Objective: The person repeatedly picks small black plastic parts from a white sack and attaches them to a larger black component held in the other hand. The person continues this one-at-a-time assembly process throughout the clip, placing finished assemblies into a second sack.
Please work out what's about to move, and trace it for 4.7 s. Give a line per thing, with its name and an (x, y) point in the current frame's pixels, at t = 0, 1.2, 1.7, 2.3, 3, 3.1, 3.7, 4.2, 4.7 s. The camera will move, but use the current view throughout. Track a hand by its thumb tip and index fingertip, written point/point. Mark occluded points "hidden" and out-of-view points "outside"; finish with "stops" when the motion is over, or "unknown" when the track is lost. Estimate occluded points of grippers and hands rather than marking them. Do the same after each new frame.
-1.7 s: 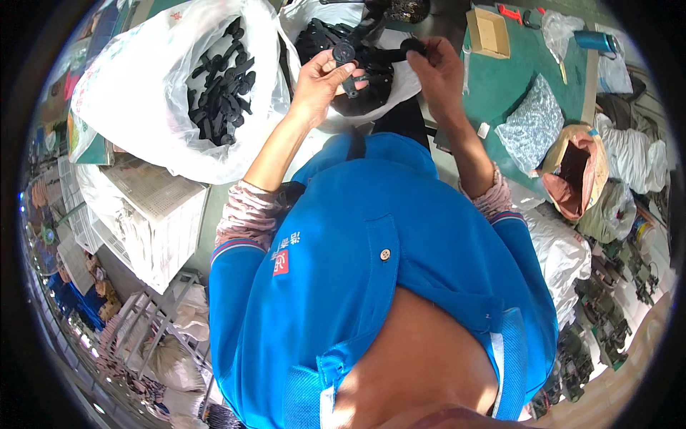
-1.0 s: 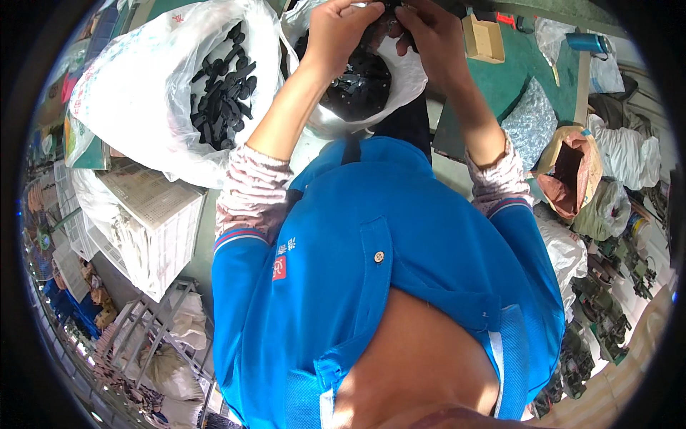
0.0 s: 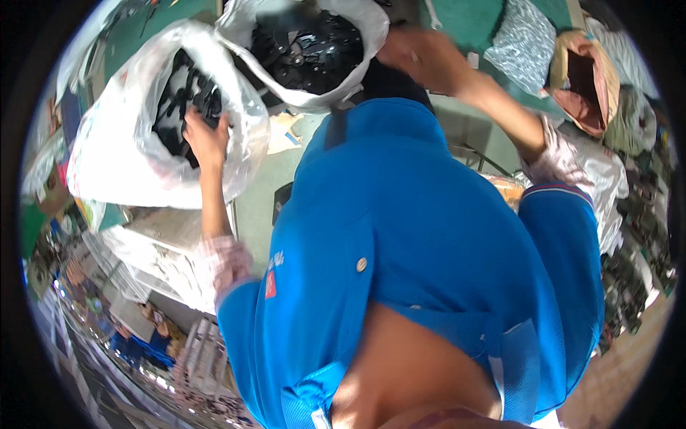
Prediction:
bunch of black plastic parts: hidden hidden hidden (199, 129) (202, 122) (206, 115) (214, 111) (241, 95) (255, 63)
left hand: (228, 117)/(199, 110) (328, 151)/(323, 149) (228, 121)/(184, 124) (215, 138)/(190, 129) (181, 120)/(181, 116) (183, 118)/(184, 114) (192, 110)/(195, 107) (213, 85)/(225, 77) (252, 51)/(260, 43)
right hand: (387, 61)/(386, 54) (433, 152)/(427, 140) (435, 138)/(421, 128) (377, 95)/(363, 84) (345, 77)/(339, 77) (314, 76)/(310, 78) (231, 94)/(228, 87) (271, 89)/(240, 81) outside

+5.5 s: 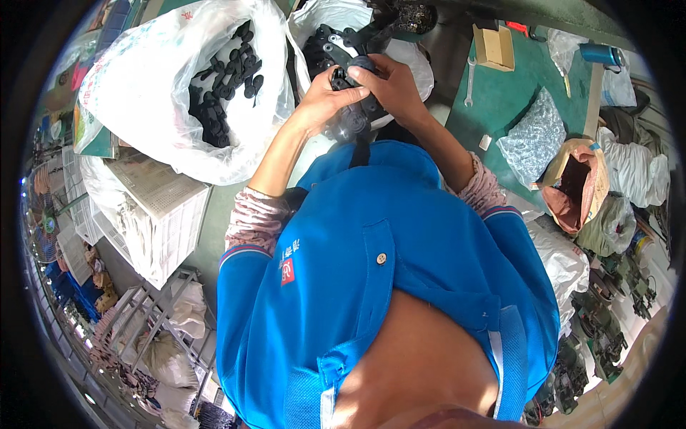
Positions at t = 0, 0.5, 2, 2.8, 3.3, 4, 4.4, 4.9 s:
bunch of black plastic parts: (345, 75) (334, 87) (345, 84) (339, 102) (335, 107) (346, 100) (349, 103) (324, 105)
black plastic strap assembly: hidden hidden hidden hidden (415, 80) (382, 65) (380, 18) (384, 27)
left hand: (366, 91)/(363, 76) (346, 81)/(346, 71) (365, 93)/(365, 81) (357, 99)/(348, 88) (347, 88)/(343, 83) (362, 90)/(353, 76) (368, 96)/(372, 80) (327, 75)/(335, 72)
right hand: (356, 70)/(358, 72) (381, 73)/(377, 65) (370, 61)/(373, 62) (379, 88)/(374, 74) (399, 71)/(394, 62) (389, 63)/(383, 48) (395, 4)/(391, 13) (400, 58)/(389, 51)

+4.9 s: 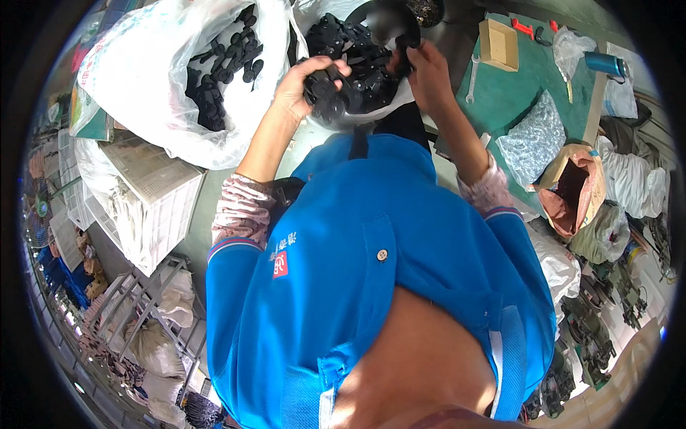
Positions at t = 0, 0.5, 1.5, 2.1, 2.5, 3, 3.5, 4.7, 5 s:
bunch of black plastic parts: (324, 91) (337, 92) (337, 68) (348, 81) (347, 79) (345, 83) (333, 69) (338, 72) (340, 65)
black plastic strap assembly: hidden hidden hidden hidden (379, 61) (398, 35) (408, 14) hidden hidden
black plastic strap assembly: hidden hidden hidden hidden hidden hidden hidden (371, 58) (404, 19)
left hand: (329, 61)/(337, 59) (336, 55)/(338, 54) (332, 49)/(336, 40) (352, 55)/(354, 47) (355, 55)/(354, 47) (341, 50)/(349, 46) (330, 42)/(339, 25) (357, 64)/(362, 52) (340, 41)/(358, 35)
right hand: (405, 50)/(393, 42) (388, 64)/(389, 41) (412, 55)/(407, 50) (369, 62)/(359, 55) (380, 62)/(372, 52) (403, 39)/(399, 20) outside (381, 65)/(380, 49) (415, 17)/(410, 9)

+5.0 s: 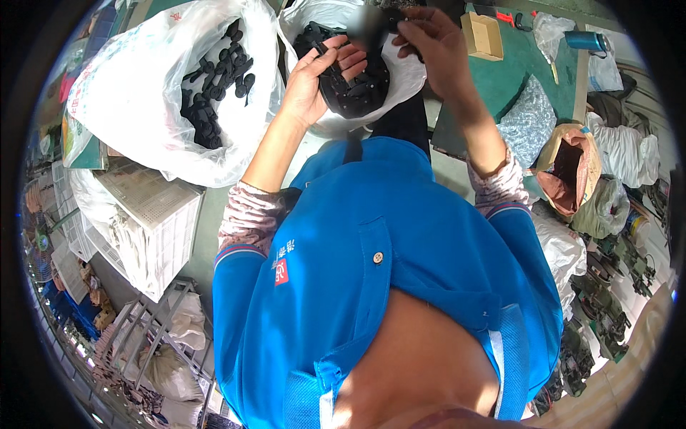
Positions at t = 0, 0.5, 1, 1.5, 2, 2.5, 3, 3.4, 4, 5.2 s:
bunch of black plastic parts: (332, 73) (329, 57) (318, 58) hidden hidden hidden hidden hidden hidden hidden
black plastic strap assembly: (392, 21) (371, 16) (371, 16) hidden hidden hidden hidden hidden hidden hidden
black plastic strap assembly: hidden hidden (397, 94) (368, 61) (377, 8) (377, 10) hidden hidden hidden hidden
bunch of black plastic parts: hidden hidden hidden hidden hidden (240, 70) (245, 81) (246, 83) (247, 92) (316, 90)
left hand: (330, 48)/(346, 42) (306, 36)/(336, 31) (325, 55)/(326, 53) (337, 63)/(339, 59) (295, 65)/(291, 58) (249, 77)/(216, 50) (252, 97)/(244, 58) (251, 105)/(248, 63) (251, 107)/(246, 80) (316, 76)/(334, 63)
right hand: (402, 18)/(395, 12) (372, 58)/(367, 50) (387, 93)/(383, 74) (381, 62)/(375, 53) (396, 0)/(390, 7) (416, 38)/(405, 34) (379, 71)/(380, 53) (373, 104)/(371, 90) (365, 107)/(362, 96) (383, 58)/(374, 38)

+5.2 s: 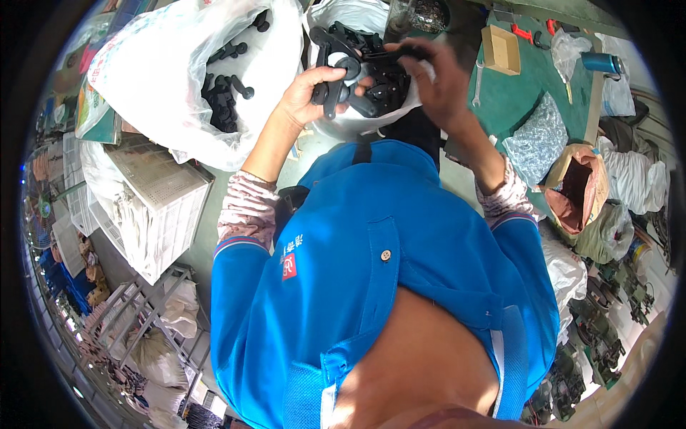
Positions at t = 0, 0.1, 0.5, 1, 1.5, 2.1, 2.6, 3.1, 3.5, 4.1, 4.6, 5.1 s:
bunch of black plastic parts: (339, 84) (345, 98) (371, 120) (349, 76) (337, 64) (357, 79) (355, 68) (361, 65) (356, 67) (359, 89) (356, 69) (368, 85)
black plastic strap assembly: (403, 53) (420, 37) (394, 68) (417, 13) (410, 20) (386, 19) hidden hidden hidden hidden hidden hidden
black plastic strap assembly: hidden hidden hidden hidden hidden (393, 70) (421, 23) (393, 22) hidden hidden hidden hidden
black plastic strap assembly: hidden hidden hidden hidden hidden hidden hidden hidden (401, 73) (418, 38) (398, 15) (390, 13)
left hand: (340, 69)/(358, 59) (344, 82)/(368, 67) (368, 112)/(407, 99) (352, 67)/(363, 46) (354, 59)/(348, 39) (373, 85)/(362, 55) (360, 58)/(364, 39) (367, 61)/(372, 48) (356, 48)/(357, 54) (365, 60)/(381, 70) (358, 51)/(369, 58) (368, 45)/(380, 73)
right hand: (406, 58)/(400, 37) (425, 43)/(416, 29) (397, 58)/(370, 52) outside/(418, 3) (405, 51)/(403, 45) (411, 73)/(408, 69) (426, 23)/(417, 17) (392, 52)/(382, 52) (405, 78)/(401, 58) (423, 46)/(418, 26) (408, 18)/(404, 12) (402, 81)/(396, 67)

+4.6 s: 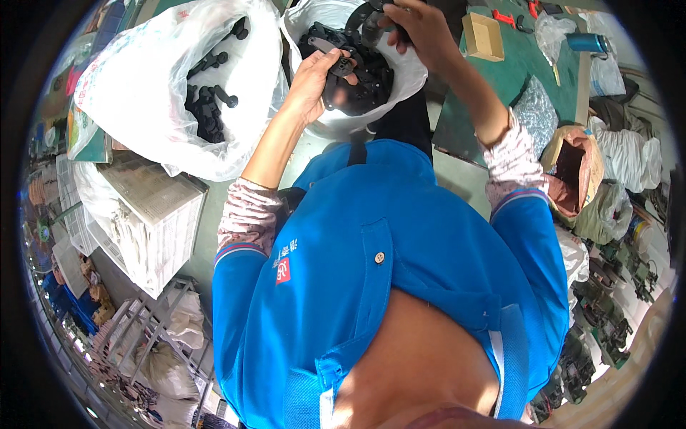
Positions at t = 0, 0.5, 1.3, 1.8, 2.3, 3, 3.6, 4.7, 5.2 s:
bunch of black plastic parts: (337, 69) (349, 83) (349, 89) hidden hidden hidden hidden hidden hidden
black plastic strap assembly: hidden hidden hidden (353, 90) (372, 87) (393, 17) (377, 20) hidden hidden
black plastic strap with round end: (226, 97) (226, 97) (226, 97) (226, 97) (231, 81) hidden hidden hidden hidden
left hand: (336, 50)/(349, 57) (346, 44)/(361, 70) (337, 58)/(341, 60) (312, 66)/(309, 68) (231, 89)/(229, 85) (329, 67)/(337, 58) (336, 14)/(344, 19) (378, 73)/(381, 64) (399, 81)/(416, 68)
right hand: (385, 13)/(381, 7) (383, 77)/(375, 63) outside (366, 107)/(358, 106) (387, 88)/(378, 83) (399, 14)/(391, 10) (398, 23)/(393, 13) (412, 82)/(401, 92) (433, 113)/(428, 90)

